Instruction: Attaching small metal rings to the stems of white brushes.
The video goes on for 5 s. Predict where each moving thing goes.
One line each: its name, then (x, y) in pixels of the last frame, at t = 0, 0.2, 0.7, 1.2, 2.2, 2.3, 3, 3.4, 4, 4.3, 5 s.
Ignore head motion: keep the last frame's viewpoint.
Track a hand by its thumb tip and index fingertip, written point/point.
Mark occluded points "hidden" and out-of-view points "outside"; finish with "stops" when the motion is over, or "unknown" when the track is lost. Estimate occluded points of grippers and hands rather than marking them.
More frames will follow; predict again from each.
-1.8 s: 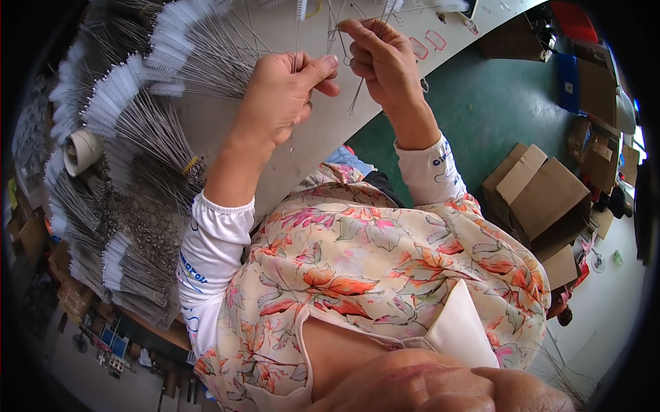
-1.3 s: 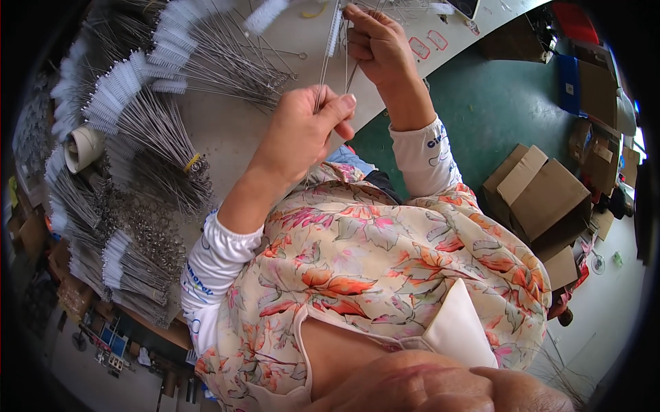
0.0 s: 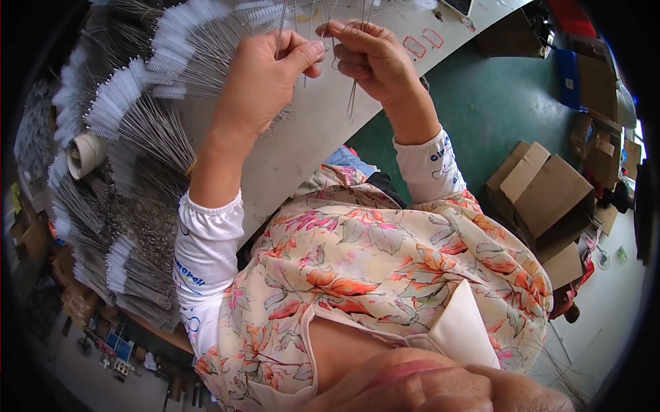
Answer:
bunch of white wire brushes: (361, 46) (376, 30) (375, 6) (316, 22) (239, 109) (234, 113) (156, 192) (200, 249) (198, 277) (255, 217) (206, 286)
narrow white wire brush: (280, 36) (313, 70) (198, 174) (246, 169) (208, 183) (208, 182) hidden hidden hidden hidden hidden
long white wire brush: (307, 31) (351, 61) (259, 99) (270, 98) (227, 165) (226, 166) hidden hidden hidden hidden hidden
left hand: (322, 46)/(316, 60) (343, 110)/(332, 123) (258, 200)/(263, 209) (286, 187)/(289, 194) (238, 188)/(250, 175) (238, 188)/(250, 175) (173, 201)/(172, 187) (186, 229)/(166, 234) (208, 296)/(170, 278) (224, 271)/(207, 267) (182, 301)/(177, 298)
right hand: (338, 24)/(323, 32) (357, 3)/(350, 11) outside/(337, 4) (262, 24)/(272, 44) (209, 155)/(212, 150) (207, 162)/(209, 156) (146, 204)/(143, 205) (153, 205)/(158, 219) (192, 282)/(197, 273) (246, 216)/(253, 211) (204, 282)/(201, 279)

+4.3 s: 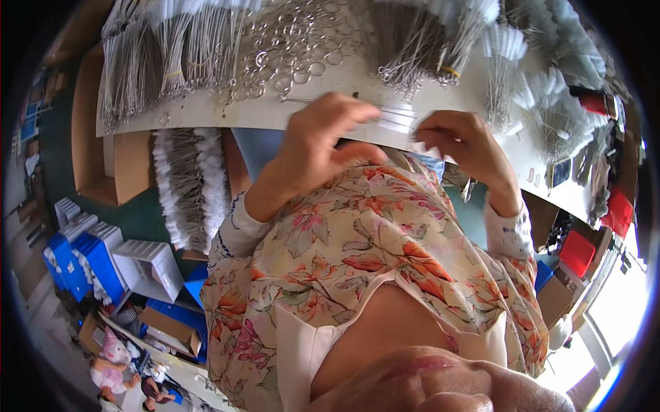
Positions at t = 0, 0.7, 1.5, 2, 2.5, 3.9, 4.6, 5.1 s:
bunch of white wire brushes: (428, 142) (331, 120) (244, 103) (173, 145) (158, 195) hidden hidden hidden
small metal ring: hidden (279, 104) (208, 69) (152, 121) (134, 168) hidden hidden hidden
left hand: (369, 136)/(360, 112) (266, 93)/(280, 82) (182, 85)/(170, 36) (124, 130)/(143, 113) (116, 173)/(127, 157) (228, 157)/(230, 134) outside outside
right hand: (429, 134)/(427, 137) (320, 116)/(317, 110) (229, 75)/(227, 67) (182, 114)/(178, 112) (146, 168)/(145, 165) (285, 89)/(280, 92) outside outside

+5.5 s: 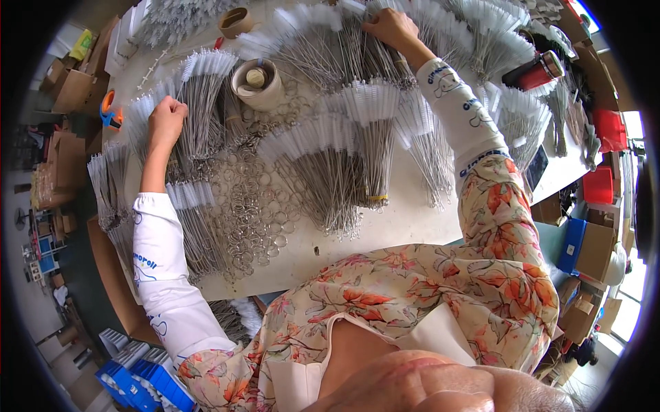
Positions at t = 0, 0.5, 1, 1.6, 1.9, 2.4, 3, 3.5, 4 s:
bunch of white wire brushes: hidden hidden hidden (336, 257) (330, 262) (359, 280) (309, 260) (306, 280) (258, 285)
small metal ring: hidden hidden hidden hidden hidden hidden (267, 255) (266, 284) (252, 279)
left hand: (182, 103)/(178, 108) (114, 128)/(120, 114) (171, 176)/(190, 164) (331, 229)/(331, 224) (337, 246)/(338, 239) (339, 274)/(333, 271) (259, 263)/(270, 256) (264, 284)/(256, 276) (252, 279)/(241, 269)
right hand: (369, 20)/(381, 17) (452, 9)/(445, 11) outside (339, 180)/(319, 184) (378, 209)/(380, 216) (341, 268)/(344, 275) (306, 264)/(302, 258) (282, 293)/(277, 293) (262, 285)/(259, 284)

